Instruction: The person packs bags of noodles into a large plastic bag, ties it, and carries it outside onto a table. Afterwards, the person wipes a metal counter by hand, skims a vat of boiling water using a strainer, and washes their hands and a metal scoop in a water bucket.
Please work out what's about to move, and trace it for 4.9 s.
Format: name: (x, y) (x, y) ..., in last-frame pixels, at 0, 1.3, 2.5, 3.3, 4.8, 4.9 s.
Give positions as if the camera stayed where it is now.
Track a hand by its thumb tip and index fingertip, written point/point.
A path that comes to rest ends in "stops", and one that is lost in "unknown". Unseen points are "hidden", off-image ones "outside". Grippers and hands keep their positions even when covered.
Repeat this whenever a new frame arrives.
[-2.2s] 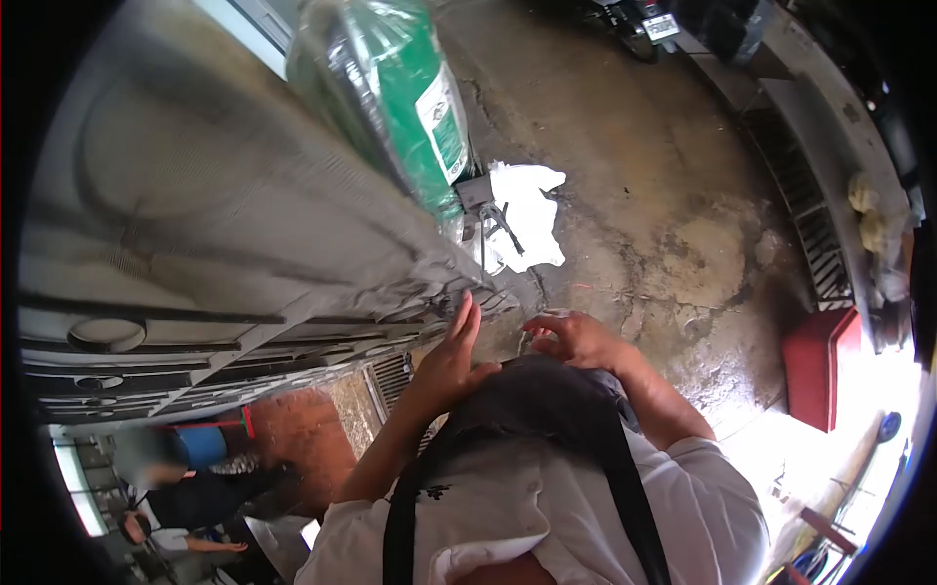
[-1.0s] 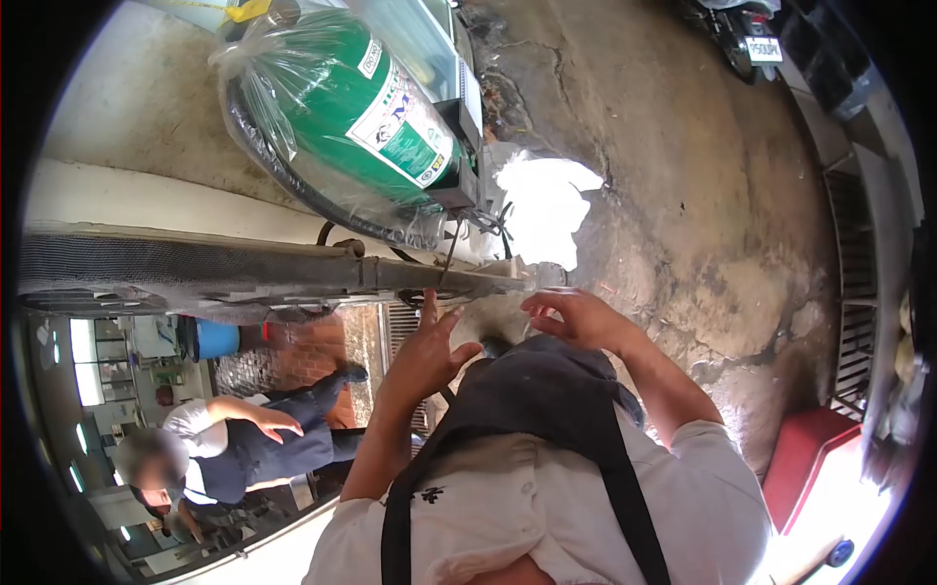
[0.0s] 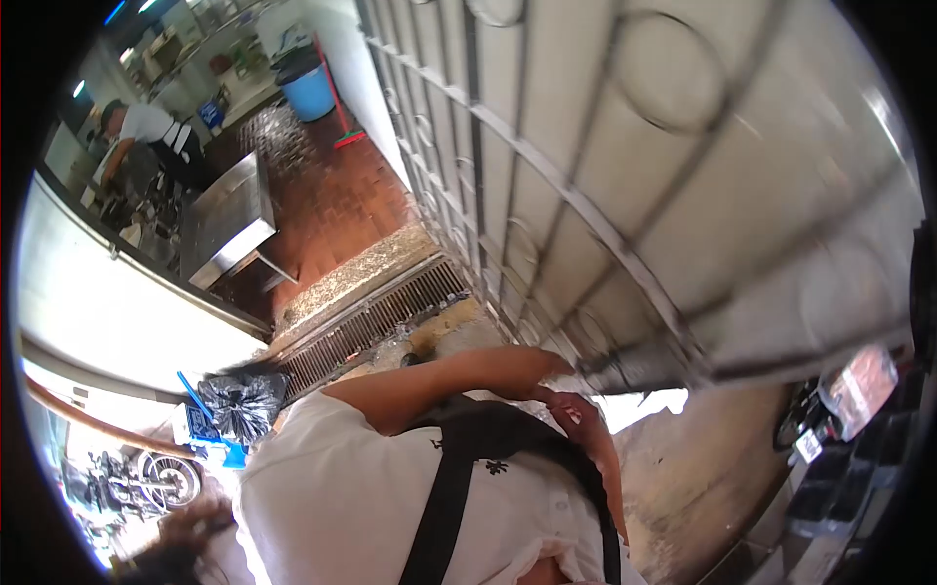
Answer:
plastic bottle with blue cap and orange label: hidden hidden hidden (154, 73) (121, 137) (120, 139)
left hand: (553, 401)/(568, 368) (265, 77)/(269, 78) (233, 52)/(234, 54) (204, 64)/(203, 66) (126, 142)/(125, 146) (123, 150)/(122, 155)
right hand: (552, 408)/(553, 398) (277, 59)/(277, 62) (239, 43)/(238, 45) (213, 60)/(213, 62) (118, 136)/(118, 135) (118, 138)/(119, 137)

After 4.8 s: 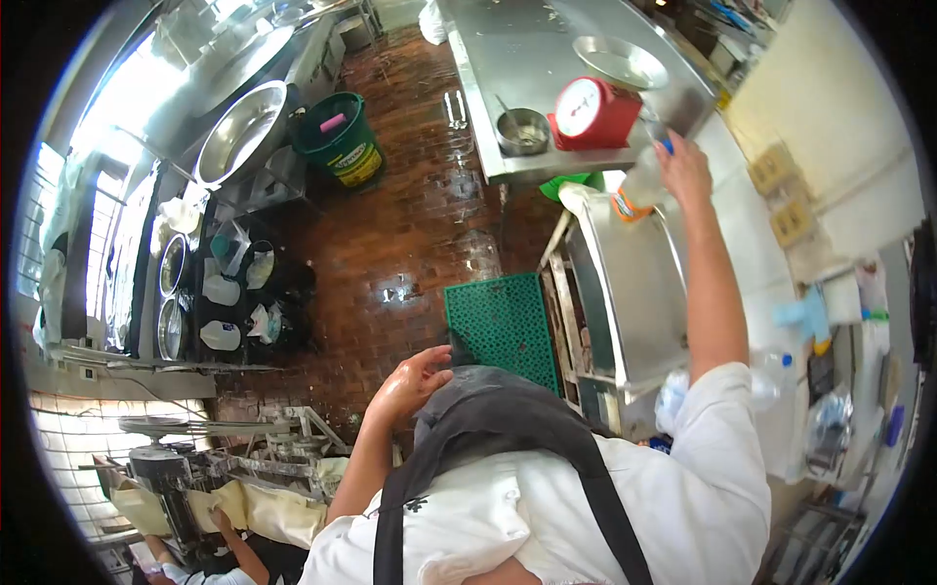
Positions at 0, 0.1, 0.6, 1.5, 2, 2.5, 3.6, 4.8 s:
plastic bottle with blue cap and orange label: (641, 184) (633, 175) (509, 54) outside outside outside outside hidden
left hand: (448, 375)/(443, 348) (422, 334)/(418, 312) (394, 105)/(404, 98) (372, 14)/(376, 13) outside outside outside outside
right hand: (658, 148)/(672, 136) (657, 140)/(666, 140) (577, 54)/(589, 54) outside outside outside outside outside

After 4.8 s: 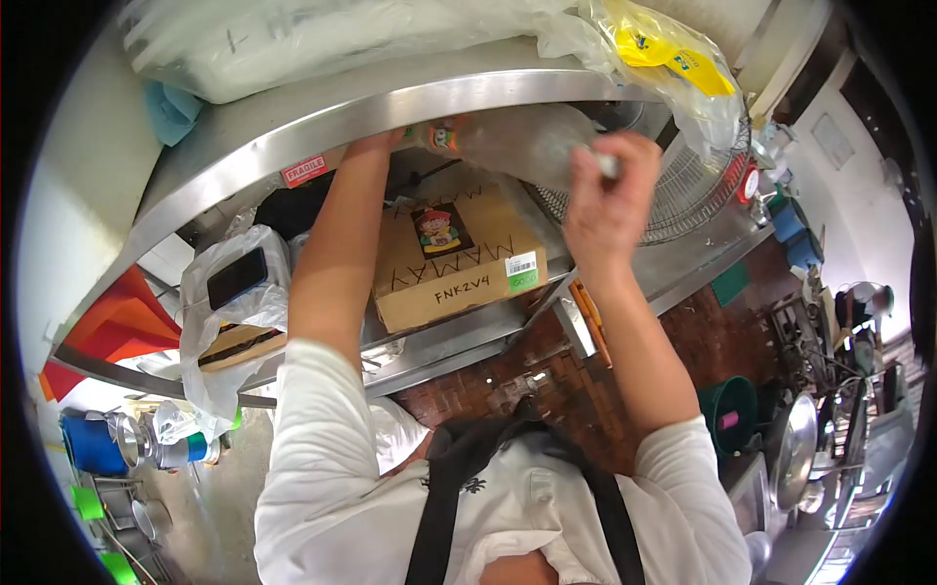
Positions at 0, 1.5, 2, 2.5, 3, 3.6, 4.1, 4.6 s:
plastic bottle with white cap and orange label: (512, 142) (494, 130) (494, 130) hidden hidden hidden hidden hidden
left hand: (430, 92)/(414, 74) (309, 138)/(298, 121) (344, 128)/(334, 111) (683, 395)/(686, 383) (734, 342)/(730, 334) (759, 249)/(756, 250) (714, 221)/(710, 222) (722, 220)/(718, 221)
right hand: (576, 151)/(596, 142) (518, 297)/(511, 264) (580, 358)/(577, 335) (690, 393)/(688, 376) (762, 355)/(760, 344) (773, 273)/(773, 268) (727, 179)/(730, 175) (693, 212)/(686, 199)

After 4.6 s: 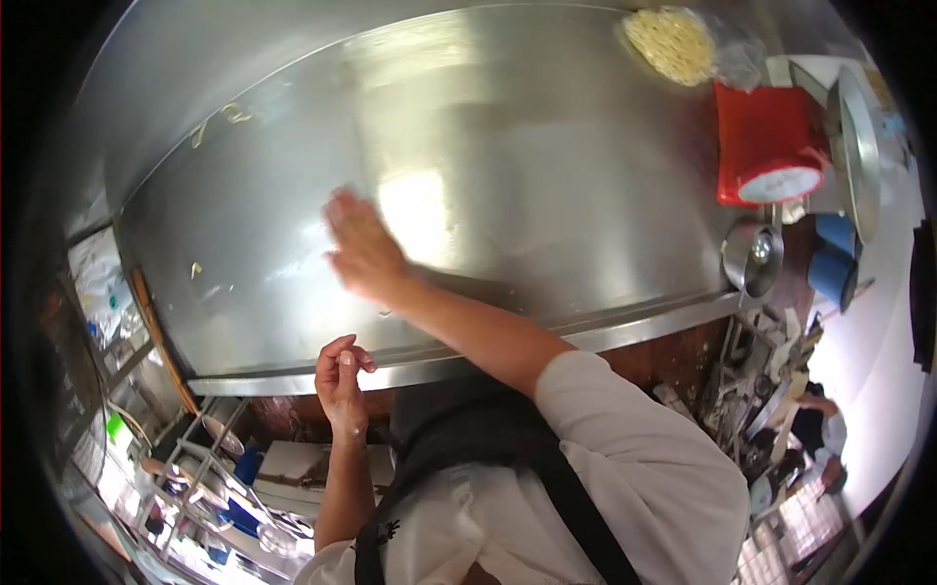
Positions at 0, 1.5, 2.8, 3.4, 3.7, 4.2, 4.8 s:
pair of bamboo sticks: (160, 339) (160, 339) (155, 357) (158, 365) (156, 367) (162, 370) (163, 383)
left hand: (345, 352)/(351, 337) (178, 375)/(158, 369) (188, 402)/(180, 403) (195, 410)/(187, 408) (195, 412)/(185, 409) (200, 421)/(190, 415) (202, 430)/(194, 424)
right hand: (339, 249)/(335, 205) (226, 151)/(219, 128) (224, 172)/(215, 168) (223, 185)/(222, 185) (237, 139)/(236, 123) (228, 198)/(227, 167) (202, 369)/(188, 364)

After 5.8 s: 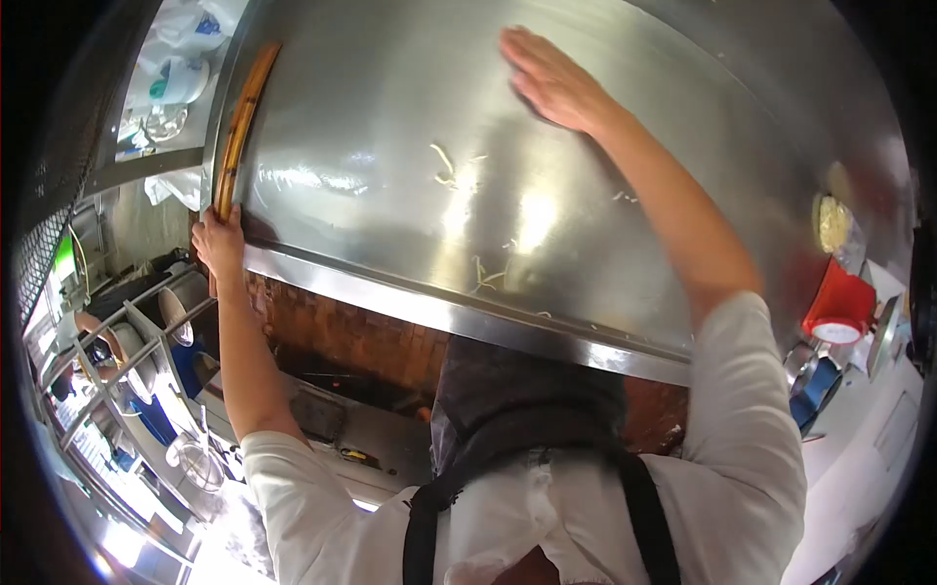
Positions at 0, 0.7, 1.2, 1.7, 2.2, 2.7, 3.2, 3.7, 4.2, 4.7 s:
pair of bamboo sticks: (237, 139) (222, 171) (222, 171) (222, 171) (222, 171) (222, 171) (222, 171) (222, 171) hidden hidden
bunch of noodle scraps: (476, 234) (476, 234) (476, 234) (476, 234) (565, 303) (567, 314) hidden hidden hidden hidden
left hand: (237, 205)/(212, 205) (358, 228)/(351, 226) (582, 299)/(572, 295) (605, 344)/(592, 317) (565, 374)/(554, 347) (454, 406)/(439, 388) (497, 403)/(486, 383) (715, 355)/(716, 331) (744, 414)/(752, 398) (713, 461)/(724, 450)
right hand: (510, 93)/(488, 57) (682, 166)/(695, 136) (789, 303)/(794, 288) (734, 332)/(736, 314) (621, 342)/(617, 325) (615, 312)/(640, 265) (643, 361)/(632, 344) (777, 373)/(773, 374) (728, 526)/(718, 525) outside

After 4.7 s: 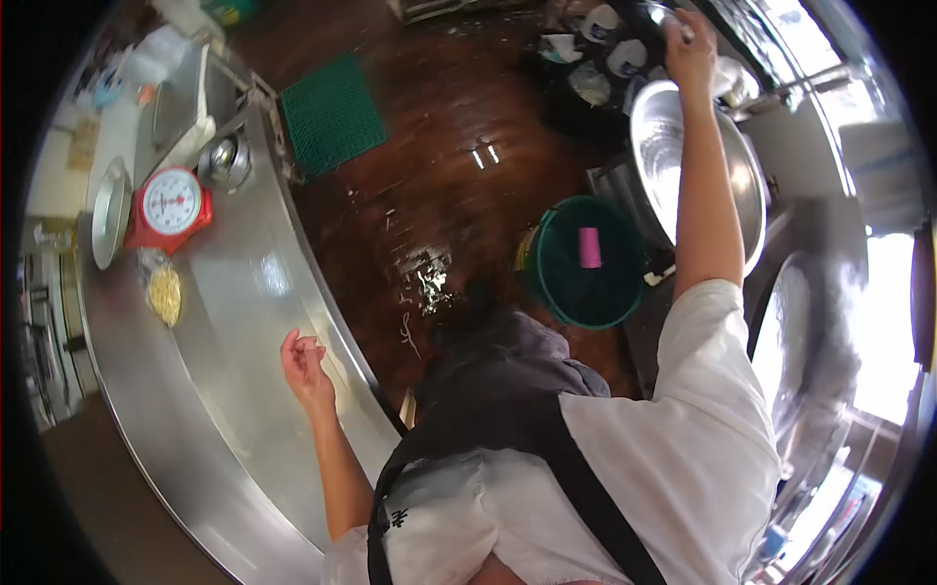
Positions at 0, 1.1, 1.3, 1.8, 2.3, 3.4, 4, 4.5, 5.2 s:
wire strainer with wooden handle: hidden (736, 485) (731, 483) (772, 472) (756, 428) (799, 391) (794, 397) (763, 407) (761, 394)
left hand: (309, 342)/(298, 329) (647, 385)/(647, 370) (689, 415)/(691, 401) (723, 424)/(727, 412) (692, 423)/(696, 410) (717, 418)/(722, 406) (714, 431)/(713, 418) (712, 438)/(713, 425) (679, 465)/(683, 451)
right hand: (666, 24)/(677, 11) (713, 499)/(715, 505) (702, 497)/(703, 503) (751, 484)/(750, 487) (740, 457)/(737, 460) (759, 446)/(764, 443) (789, 428)/(785, 427) (757, 453)/(756, 454) (722, 468)/(724, 465)

